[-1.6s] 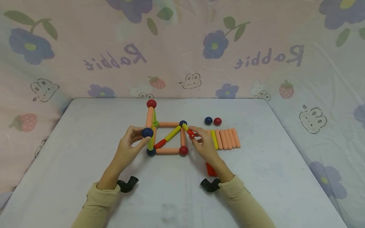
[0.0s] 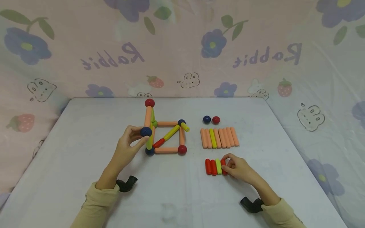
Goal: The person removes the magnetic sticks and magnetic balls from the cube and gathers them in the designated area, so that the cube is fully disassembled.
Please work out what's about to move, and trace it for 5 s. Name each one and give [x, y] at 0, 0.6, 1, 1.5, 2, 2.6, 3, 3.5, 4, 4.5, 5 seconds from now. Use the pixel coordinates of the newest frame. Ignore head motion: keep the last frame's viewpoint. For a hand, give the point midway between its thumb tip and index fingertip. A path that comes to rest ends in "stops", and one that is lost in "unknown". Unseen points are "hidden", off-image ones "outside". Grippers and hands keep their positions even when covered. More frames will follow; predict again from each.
long yellow magnetic stick: [185, 127] [185, 127] [185, 127] [185, 126] [187, 117] [203, 122] [224, 125] [241, 134] [239, 137] stops
left hand: [146, 134] [146, 134] [146, 135] [146, 134] [146, 134] [146, 134] [146, 134] [146, 134] [146, 133] [143, 131] [146, 119]
right hand: [224, 166] [208, 146] [191, 130] [184, 126] [185, 121] [202, 121] [225, 121] [241, 130] [241, 134] [219, 136] [165, 151]

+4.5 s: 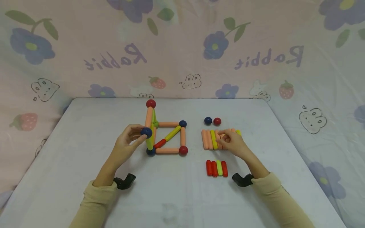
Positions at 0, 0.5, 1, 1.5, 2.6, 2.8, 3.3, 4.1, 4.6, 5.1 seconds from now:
dark blue magnetic ball: [146, 132] [147, 133] [145, 133] [159, 140] [188, 133] [189, 133] [189, 135] [208, 130] [226, 119] [225, 121]
long peach magnetic stick: [149, 117] [149, 117] [148, 118] [149, 126] [169, 136] stops
long lime green magnetic stick: [149, 144] [149, 144] [149, 144] [159, 151] [187, 144] stops
red magnetic ball: [151, 104] [151, 104] [150, 104] [141, 113] [149, 139] stops
short lime green magnetic stick: [154, 117] [154, 117] [152, 118] [146, 127] [161, 143] stops
long yellow magnetic stick: [153, 136] [153, 136] [153, 133] [153, 142] [175, 149] stops
left hand: [145, 131] [148, 120] [155, 122] [148, 128] [155, 153] [156, 150] stops
right hand: [219, 138] [166, 152] [149, 148] [161, 154] [187, 146] [187, 135] [184, 135] [203, 130] [225, 118] [227, 120]

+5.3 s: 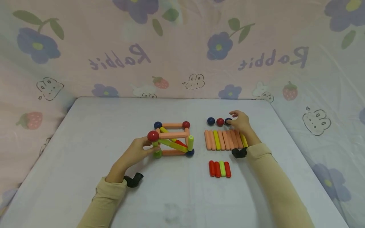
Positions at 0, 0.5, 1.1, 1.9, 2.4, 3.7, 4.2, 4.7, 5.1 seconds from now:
long peach magnetic stick: [173, 136] [173, 136] [171, 136] [199, 134] [237, 134] [247, 138] stops
long lime green magnetic stick: [191, 143] [191, 143] [191, 143] [191, 143] [191, 143] [191, 143] [191, 143] [198, 144] [203, 140]
left hand: [159, 148] [157, 143] [157, 138] stops
right hand: [230, 117] [191, 126] [165, 139] [195, 131] [235, 129] [241, 133] [198, 144] [194, 147] [200, 143]

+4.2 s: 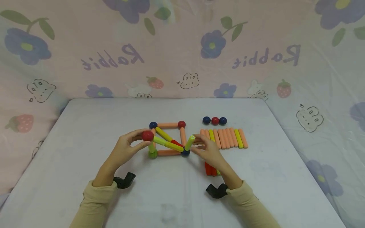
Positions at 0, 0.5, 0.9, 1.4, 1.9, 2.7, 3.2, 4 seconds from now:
long lime green magnetic stick: [190, 142] [192, 143] [197, 139] stops
right hand: [194, 143] [189, 146] [195, 142] [199, 137] [198, 133] [197, 133] [170, 139] [148, 135]

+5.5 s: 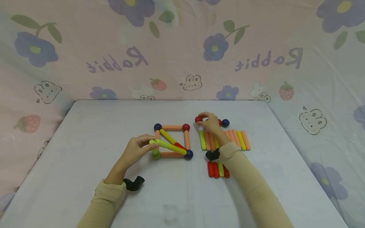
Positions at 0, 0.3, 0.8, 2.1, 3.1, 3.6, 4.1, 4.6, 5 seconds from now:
short lime green magnetic stick: [161, 143] [161, 143] [161, 143] [165, 139] [213, 156] [231, 168] stops
left hand: [160, 144] [160, 144] [160, 143] [159, 144] [159, 144] [158, 153] [157, 156] stops
right hand: [199, 119] [202, 120] [202, 119] [165, 144] [213, 156] [231, 167] [231, 168] [210, 158] [187, 155]

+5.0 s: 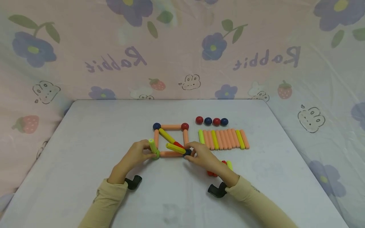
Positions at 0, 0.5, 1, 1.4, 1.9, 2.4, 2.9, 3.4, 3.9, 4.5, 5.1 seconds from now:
magnetic cube frame: [171, 141] [168, 142] [164, 141] [162, 140] stops
long yellow magnetic stick: [176, 148] [173, 148] [177, 144] [182, 139] [195, 138] stops
long lime green magnetic stick: [153, 147] [150, 147] [144, 147] [144, 146] [144, 145] [144, 145] [145, 144] [145, 143] [145, 142] [151, 137] [167, 136]
left hand: [157, 156] [153, 157] [148, 156] [149, 156] [148, 155] [148, 155] [149, 153] stops
right hand: [187, 154] [180, 153] [178, 151] [184, 148] [197, 143] [197, 145] [195, 147] [164, 152] [143, 146] [149, 141] [166, 137]

